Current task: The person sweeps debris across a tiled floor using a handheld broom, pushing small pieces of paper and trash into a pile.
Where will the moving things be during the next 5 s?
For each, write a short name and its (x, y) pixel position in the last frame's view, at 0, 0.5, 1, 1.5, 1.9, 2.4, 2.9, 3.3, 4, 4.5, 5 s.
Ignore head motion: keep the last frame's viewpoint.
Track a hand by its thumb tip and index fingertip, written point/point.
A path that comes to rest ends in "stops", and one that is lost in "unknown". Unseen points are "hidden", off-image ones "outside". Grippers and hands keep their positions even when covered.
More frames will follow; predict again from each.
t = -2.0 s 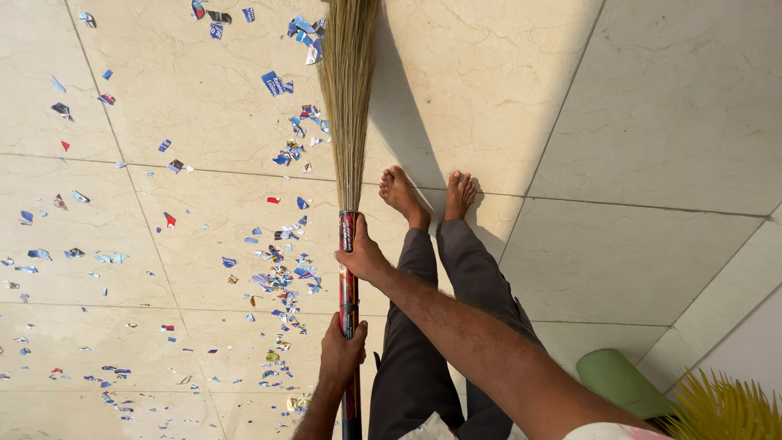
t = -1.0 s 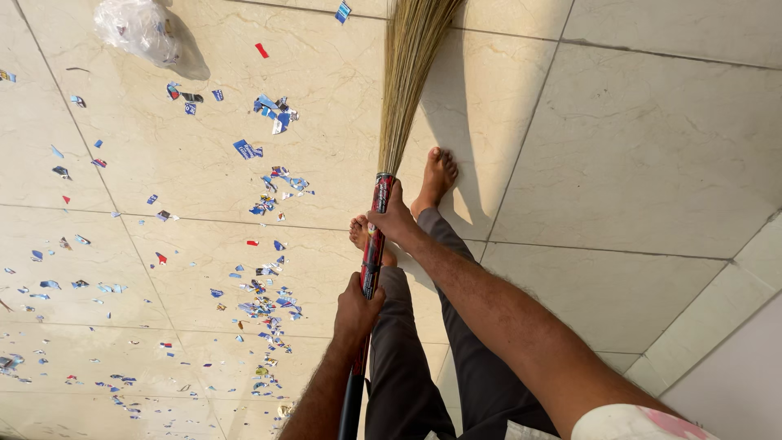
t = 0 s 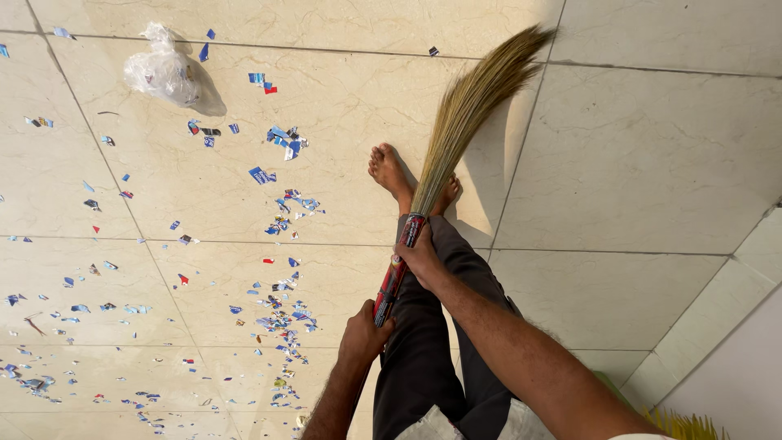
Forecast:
grass broom with red and black handle: (419, 211) (316, 215) (531, 100) (377, 112) (385, 119) outside outside outside outside outside outside
left hand: (395, 319)/(377, 316) (336, 336)/(327, 341) (458, 205)/(440, 190) (388, 237)/(373, 246) (405, 268)/(392, 272) (529, 74)/(499, 62) (385, 100)/(368, 120) (366, 105)/(345, 113) outside outside outside
right hand: (398, 249)/(419, 223) (306, 266)/(334, 219) (485, 131)/(502, 119) (363, 167)/(391, 128) (370, 184)/(404, 133) outside (346, 32)/outside (349, 6)/outside outside outside outside

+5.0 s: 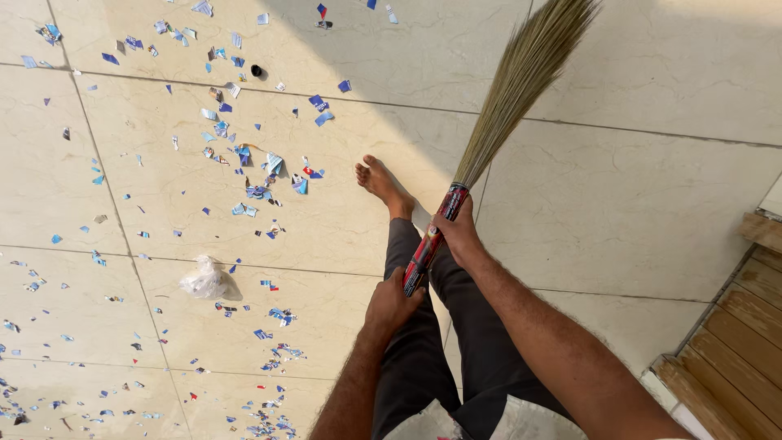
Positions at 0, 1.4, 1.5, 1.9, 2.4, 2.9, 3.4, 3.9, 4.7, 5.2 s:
grass broom with red and black handle: (463, 181) (484, 33) (470, 14) (328, 111) (419, 39) outside (272, 11) outside outside outside
left hand: (422, 290)/(405, 280) (422, 146)/(404, 135) (420, 131)/(400, 126) (362, 212)/(352, 227) (390, 169)/(369, 174) (408, 11)/(380, 18) (302, 117)/(292, 136) outside outside outside
right hand: (436, 220)/(450, 200) (448, 71)/(461, 67) (443, 59)/(457, 51) (327, 169)/(346, 135) (390, 96)/(419, 68) outside (270, 71)/(304, 38) outside outside outside

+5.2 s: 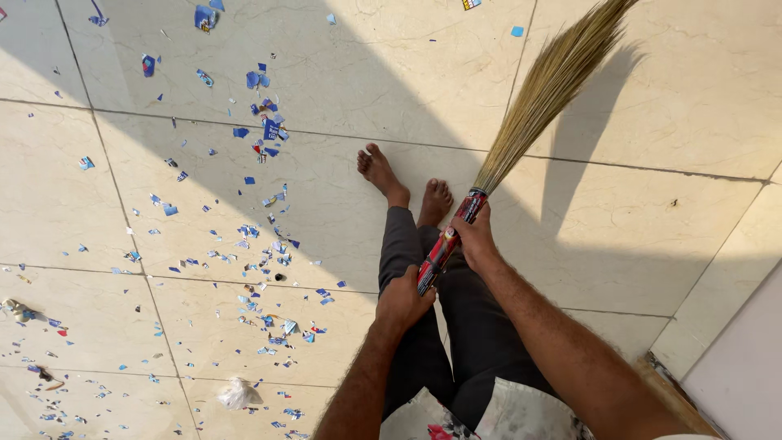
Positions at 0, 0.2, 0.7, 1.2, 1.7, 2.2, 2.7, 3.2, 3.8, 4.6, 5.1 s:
grass broom with red and black handle: (481, 187) (498, 159) (325, 168) (362, 139) (429, 58) (299, 125) outside outside outside outside outside
left hand: (433, 290)/(416, 275) (454, 246)/(434, 236) (330, 271)/(318, 279) (331, 259)/(317, 255) (394, 167)/(375, 163) (334, 239)/(326, 253) (439, 73)/(413, 77) (367, 78)/(352, 97) (312, 77)/(299, 94) outside outside
right hand: (452, 220)/(469, 199) (470, 182)/(480, 178) (316, 211)/(335, 185) (339, 184)/(361, 156) (408, 105)/(422, 90) (298, 183)/(324, 141) (459, 0)/outside (350, 42)/(370, 19) (298, 2)/outside outside outside

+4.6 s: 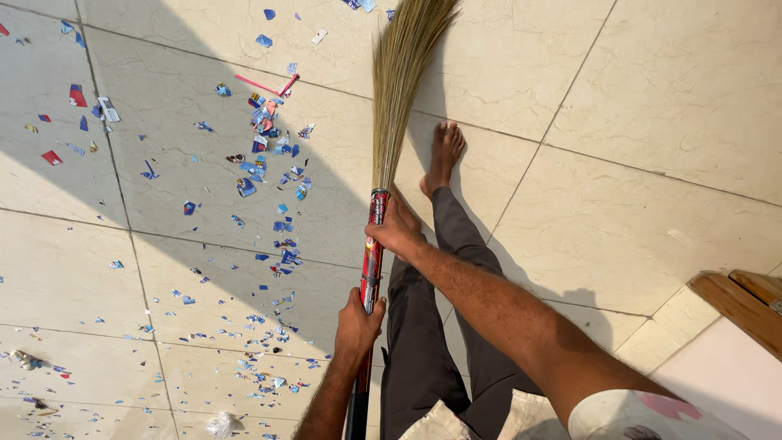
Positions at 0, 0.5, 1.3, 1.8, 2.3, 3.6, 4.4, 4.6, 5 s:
grass broom with red and black handle: (381, 187) (371, 190) (383, 86) (295, 144) outside outside (209, 120) (177, 54) outside
left hand: (385, 298)/(369, 301) (380, 327)/(365, 330) (374, 208)/(356, 213) (317, 283)/(306, 291) (384, 99)/(361, 106) outside (300, 181)/(313, 197) (272, 147)/(283, 167) outside
right hand: (366, 227)/(377, 192) (357, 245)/(365, 205) (366, 141)/(383, 116) (290, 207)/(318, 153) (374, 12)/outside outside (254, 163)/(241, 112) (224, 114)/(212, 58) outside

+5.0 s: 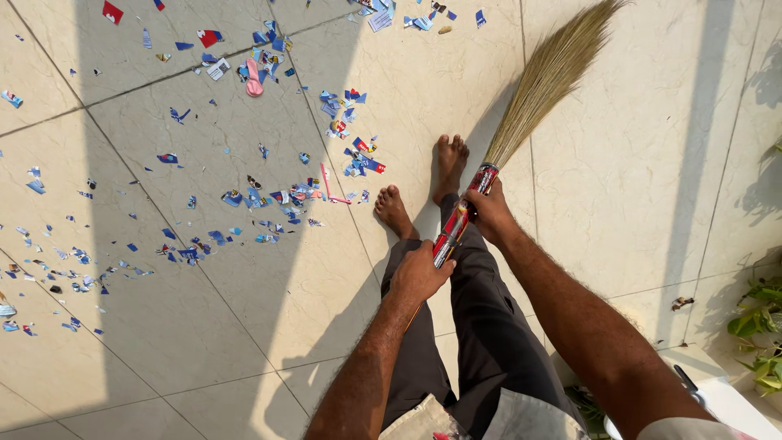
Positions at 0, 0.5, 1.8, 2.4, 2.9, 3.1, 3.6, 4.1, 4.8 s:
grass broom with red and black handle: (492, 161) (365, 187) (337, 103) (290, 104) outside outside (255, 37) outside outside
left hand: (452, 263)/(431, 256) (397, 288)/(391, 298) (363, 204)/(354, 217) (324, 225)/(319, 236) (390, 74)/(370, 88) (351, 92)/(338, 114) (318, 136)/(314, 158) outside outside
right hand: (465, 194)/(479, 179) (360, 231)/(373, 194) (342, 155)/(355, 133) (298, 163)/(310, 121) (395, 13)/outside (335, 41)/(347, 19) (268, 96)/(287, 50) outside outside

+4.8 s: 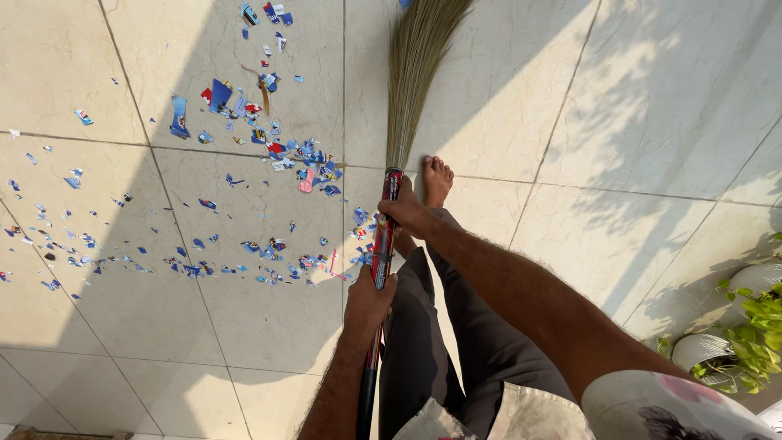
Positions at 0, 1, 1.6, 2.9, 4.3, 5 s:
grass broom with red and black handle: (395, 166) (487, 61) (283, 147) outside outside (192, 36)
left hand: (396, 276)/(379, 278) (447, 170)/(415, 145) (297, 256)/(293, 264) (513, 31)/(482, 49) outside (250, 119)/(258, 136)
right hand: (382, 205)/(395, 188) (464, 99)/(480, 88) (284, 193)/(304, 163) outside outside (227, 91)/(234, 44)

